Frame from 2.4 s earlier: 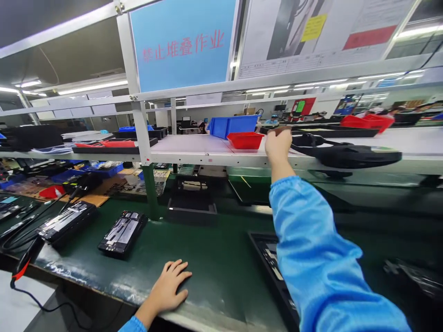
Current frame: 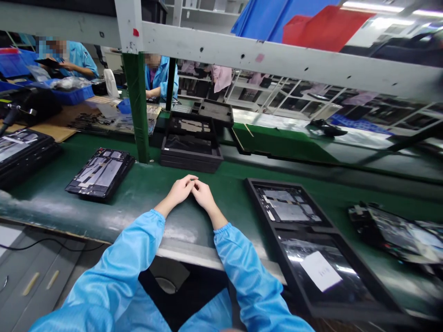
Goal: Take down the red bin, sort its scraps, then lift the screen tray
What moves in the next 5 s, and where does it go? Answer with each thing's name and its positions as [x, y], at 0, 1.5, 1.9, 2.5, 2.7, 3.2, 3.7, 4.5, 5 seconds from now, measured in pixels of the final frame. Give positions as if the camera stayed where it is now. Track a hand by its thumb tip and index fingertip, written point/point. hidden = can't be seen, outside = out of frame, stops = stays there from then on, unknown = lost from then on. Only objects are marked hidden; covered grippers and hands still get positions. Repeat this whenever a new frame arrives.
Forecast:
left hand: [192, 182]/[197, 179] [204, 189]/[206, 182] unknown
right hand: [190, 185]/[189, 188] [192, 182]/[191, 187] [192, 183]/[192, 185] [190, 188]/[192, 195] [189, 187]/[191, 195] [189, 186]/[191, 196] [186, 189]/[186, 195] stops

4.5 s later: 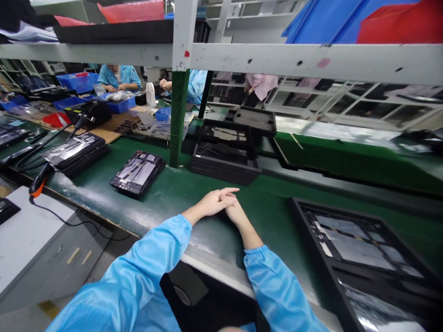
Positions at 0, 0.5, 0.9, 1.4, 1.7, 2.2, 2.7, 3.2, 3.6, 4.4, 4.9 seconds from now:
left hand: [235, 200]/[239, 192] [233, 196]/[241, 196] [232, 196]/[241, 198] [231, 195]/[240, 198] [231, 195]/[240, 198] [231, 194]/[239, 199] [229, 192]/[239, 199] [228, 192]/[240, 199] [225, 192]/[239, 203] stops

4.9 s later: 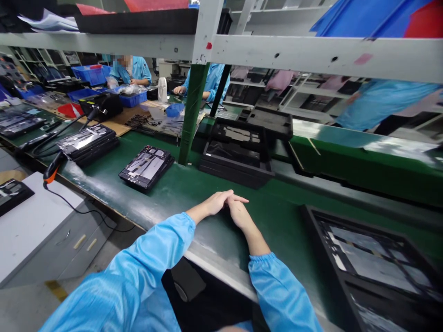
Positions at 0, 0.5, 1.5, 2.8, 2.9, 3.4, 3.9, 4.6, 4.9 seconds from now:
left hand: [230, 193]/[246, 207] [233, 194]/[247, 207] [230, 188]/[239, 201] [226, 196]/[235, 191] [226, 196]/[236, 193] [228, 198]/[237, 196] stops
right hand: [228, 196]/[219, 207] [228, 195]/[220, 207] [227, 193]/[219, 207] [226, 199]/[222, 198] stops

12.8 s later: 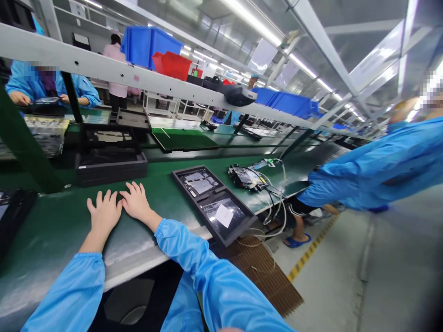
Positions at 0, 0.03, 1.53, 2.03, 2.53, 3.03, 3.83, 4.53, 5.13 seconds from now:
right hand: [122, 199]/[120, 191] [123, 199]/[121, 191] [128, 198]/[125, 189] [127, 198]/[125, 188] [129, 199]/[127, 190] [128, 199]/[127, 190] [121, 202]/[110, 194] [126, 194]/[123, 197] [123, 198]/[119, 199]

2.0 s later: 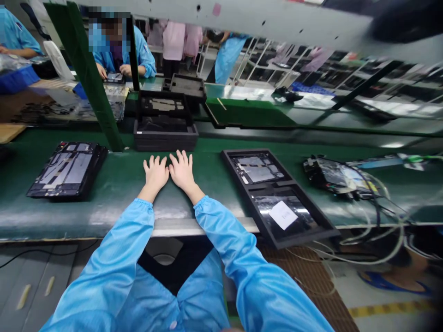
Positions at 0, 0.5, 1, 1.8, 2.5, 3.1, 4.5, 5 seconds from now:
right hand: [171, 166]/[170, 157] [172, 167]/[171, 159] [172, 167]/[171, 159] [166, 168]/[158, 159] [173, 162]/[168, 164] [170, 165]/[165, 165] [167, 170]/[158, 159] [168, 170]/[158, 159]

